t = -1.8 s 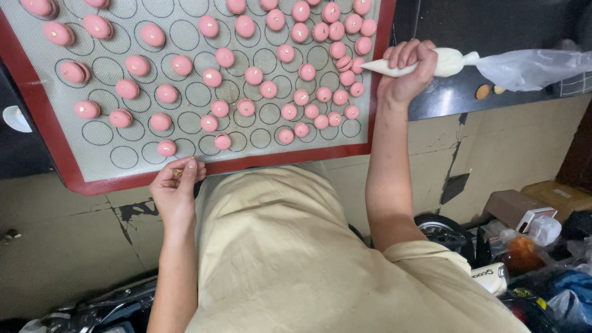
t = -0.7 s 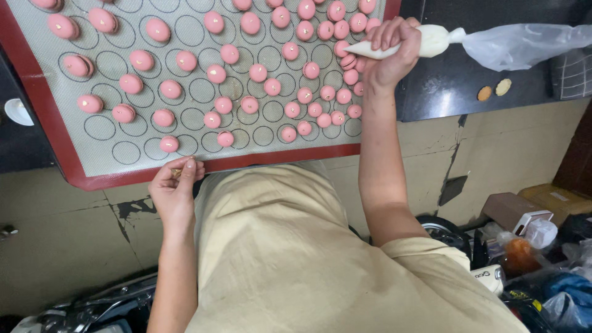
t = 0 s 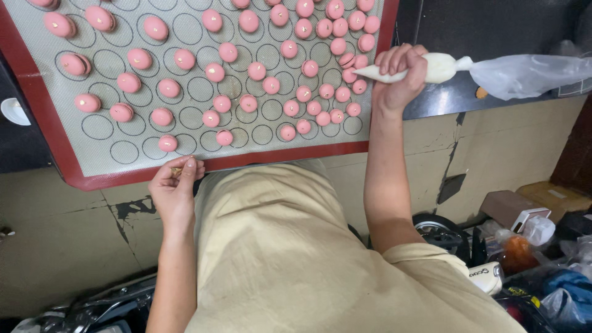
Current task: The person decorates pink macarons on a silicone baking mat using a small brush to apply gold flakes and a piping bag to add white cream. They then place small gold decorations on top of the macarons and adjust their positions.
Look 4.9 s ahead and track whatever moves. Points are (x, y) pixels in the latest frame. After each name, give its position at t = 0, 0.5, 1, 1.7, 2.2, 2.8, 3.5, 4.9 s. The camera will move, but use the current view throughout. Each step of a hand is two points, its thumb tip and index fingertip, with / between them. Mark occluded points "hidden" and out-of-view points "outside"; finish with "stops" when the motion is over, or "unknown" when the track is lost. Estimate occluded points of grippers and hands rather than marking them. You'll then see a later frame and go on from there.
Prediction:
piping bag with white cream: (446, 67) (438, 68) (441, 60) (420, 62) (420, 66) (422, 63) (453, 75) (474, 52)
piece of gold leaf: (177, 172) (181, 170) (180, 172) (179, 175) (177, 177) (176, 175) (176, 177) (145, 192)
pink macaron: (347, 60) (347, 60) (347, 60) (327, 70) (328, 73) stops
left hand: (191, 161)/(193, 157) (195, 159)/(197, 156) (195, 160)/(196, 157) (192, 163)/(194, 160) (192, 166)/(193, 162) (191, 164)/(191, 161) (193, 167)/(190, 162) (157, 184)/(155, 178)
right hand: (414, 49)/(408, 66) (409, 53)/(405, 68) (410, 44)/(403, 60) (387, 52)/(383, 68) (385, 55)/(383, 71) (392, 51)/(387, 68) (423, 59)/(411, 78) (444, 55)/(450, 57)

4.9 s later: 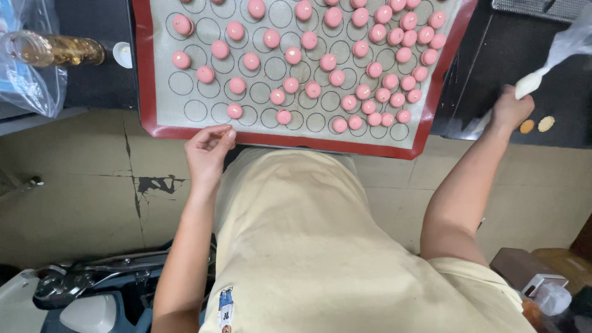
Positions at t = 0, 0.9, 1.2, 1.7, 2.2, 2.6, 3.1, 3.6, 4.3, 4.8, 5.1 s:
piping bag with white cream: (533, 81) (513, 70) stops
piece of gold leaf: (220, 137) (250, 104) (201, 98) (165, 82) (167, 58) (186, 63) (201, 47) (204, 72) (201, 61) (212, 62) (211, 57)
left hand: (232, 133)/(230, 128) (267, 107)/(271, 98) (220, 103)/(223, 96) (172, 104)/(177, 83) (157, 69)/(171, 55) (176, 70)/(185, 51) (196, 56)/(198, 42) (203, 82)/(210, 74) (198, 65)/(205, 65) (203, 59)/(209, 61) (203, 59)/(210, 60)
right hand: (511, 73)/(514, 77) (280, 108)/(276, 93) (217, 101)/(207, 83) (166, 74)/(165, 70) (181, 64)/(179, 59) (200, 69)/(200, 62) (202, 75)/(200, 67) (211, 70)/(203, 57) (207, 62)/(202, 53) (223, 58)/(220, 55) (220, 61)/(217, 52)

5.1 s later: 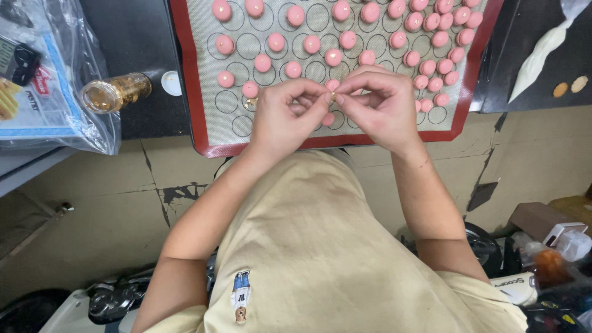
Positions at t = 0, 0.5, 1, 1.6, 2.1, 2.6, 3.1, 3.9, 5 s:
piece of gold leaf: (332, 94) (336, 83) (311, 70) (290, 67) (292, 66) (294, 68) (324, 63) (407, 77) (383, 76)
left hand: (327, 97)/(330, 96) (330, 83)/(335, 81) (305, 73)/(309, 72) (285, 67)/(288, 68) (287, 68)/(290, 69) (289, 72)/(291, 72) (318, 66)/(323, 64) (404, 81)/(403, 75) (380, 77)/(379, 77)
right hand: (339, 96)/(337, 89) (348, 80)/(344, 79) (382, 38)/(366, 37) outside outside outside (379, 18)/(372, 9) (413, 83)/(418, 75) (479, 51)/(500, 26)

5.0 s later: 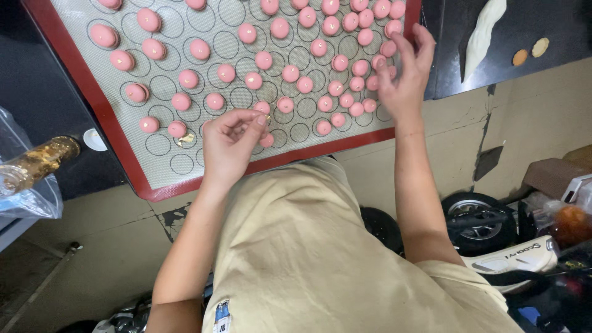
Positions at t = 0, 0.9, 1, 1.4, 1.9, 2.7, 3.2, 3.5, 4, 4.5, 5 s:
piece of gold leaf: (267, 117) (263, 117) (262, 115) (258, 114) (280, 108) (331, 117) (330, 117) (322, 110) (292, 116) (288, 117) (286, 114)
left hand: (262, 119)/(265, 117) (257, 119)/(259, 116) (257, 119)/(259, 116) (252, 117)/(256, 115) (274, 113)/(278, 109) (326, 121)/(329, 114) (324, 119)/(328, 113) (314, 115)/(319, 111) (287, 120)/(289, 117) (284, 121)/(286, 118) (281, 118)/(283, 116)
right hand: (380, 60)/(391, 33) (385, 74)/(395, 48) (384, 73)/(395, 47) (390, 67)/(402, 44) (401, 63)/(405, 51) (337, 120)/(337, 112) (338, 116)/(336, 113) (361, 109)/(348, 108) (426, 44)/(422, 29) (403, 46)/(404, 26) (407, 42)/(409, 24)

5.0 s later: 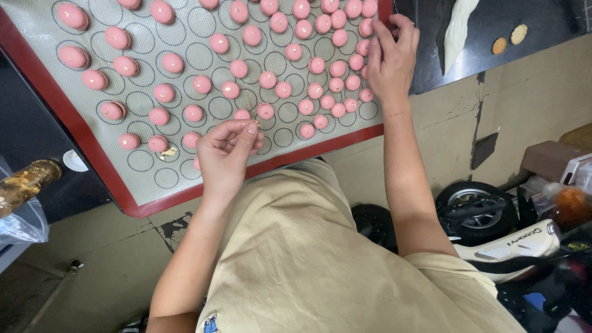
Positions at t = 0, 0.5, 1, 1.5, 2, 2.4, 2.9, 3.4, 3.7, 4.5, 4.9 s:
piece of gold leaf: (257, 123) (272, 118) (307, 133) (309, 130) (308, 126) (301, 118) (287, 118) (279, 114) (279, 112) (274, 108) (274, 110)
left hand: (252, 127)/(256, 125) (267, 125)/(271, 120) (302, 139)/(303, 130) (301, 139)/(306, 125) (300, 134)/(303, 122) (298, 125)/(303, 117) (283, 125)/(288, 117) (275, 120)/(278, 111) (275, 118)/(278, 110) stops
right hand: (376, 41)/(376, 23) (376, 48)/(377, 44) (314, 136)/(311, 128) (316, 130)/(318, 125) (313, 129)/(315, 125) (321, 122)/(321, 118) (378, 21)/(381, 20) (377, 7)/(382, 3) (375, 7)/(380, 2) (377, 3)/outside outside

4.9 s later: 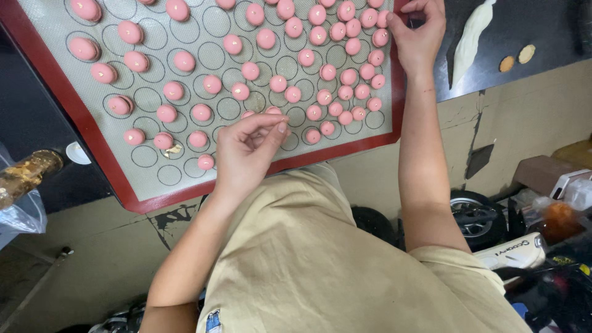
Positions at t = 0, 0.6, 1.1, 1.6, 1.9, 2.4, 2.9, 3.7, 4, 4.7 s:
piece of gold leaf: (286, 121) (286, 126) (300, 147) (278, 143) (300, 159) (298, 165) (296, 169) (298, 170) (307, 151) (363, 118)
left hand: (282, 128)/(286, 120) (284, 134)/(292, 126) (288, 155)/(302, 141) (261, 170)/(282, 138) (268, 218)/(297, 156) (274, 235)/(291, 171) (296, 243)/(289, 169) (300, 241)/(288, 172) (277, 215)/(261, 158) (303, 129)/(300, 116)
right hand: (390, 11)/(407, 10) (409, 26)/(409, 33) (306, 150)/(303, 143) (318, 140)/(320, 137) (304, 161)/(305, 160) (304, 166)/(307, 164) (302, 168)/(304, 168) (300, 172)/(302, 168) (312, 153)/(309, 151) (375, 131)/(367, 121)

